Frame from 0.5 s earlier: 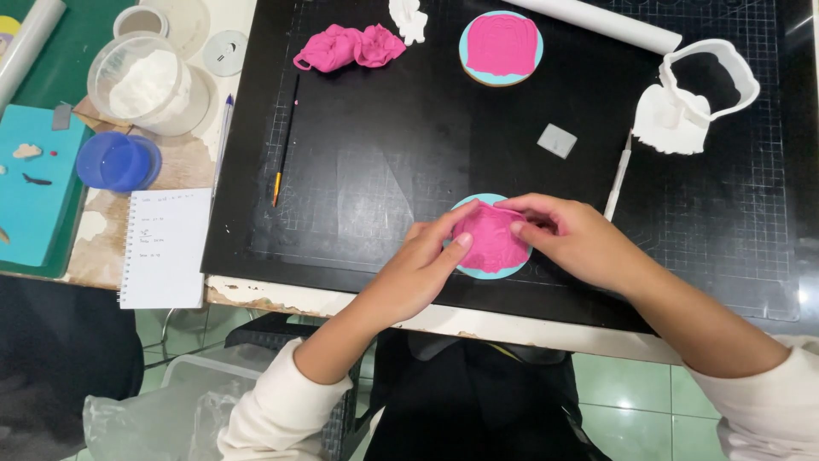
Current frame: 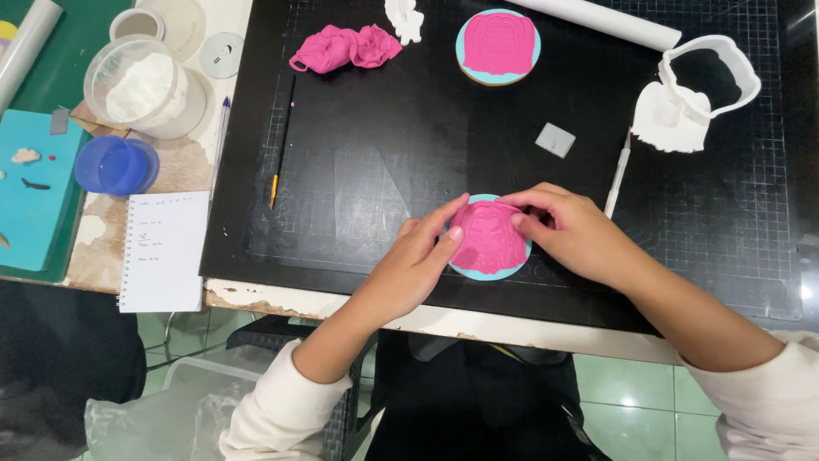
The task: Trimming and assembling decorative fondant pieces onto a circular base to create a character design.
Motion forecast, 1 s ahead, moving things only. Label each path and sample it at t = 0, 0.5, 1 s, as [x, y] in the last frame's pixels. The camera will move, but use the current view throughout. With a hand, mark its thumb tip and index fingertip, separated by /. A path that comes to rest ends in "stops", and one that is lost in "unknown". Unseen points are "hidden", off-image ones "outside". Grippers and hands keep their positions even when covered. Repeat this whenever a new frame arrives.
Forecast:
right hand: [515, 221]/[503, 204] [514, 213]/[502, 197] [498, 209]/[491, 187]

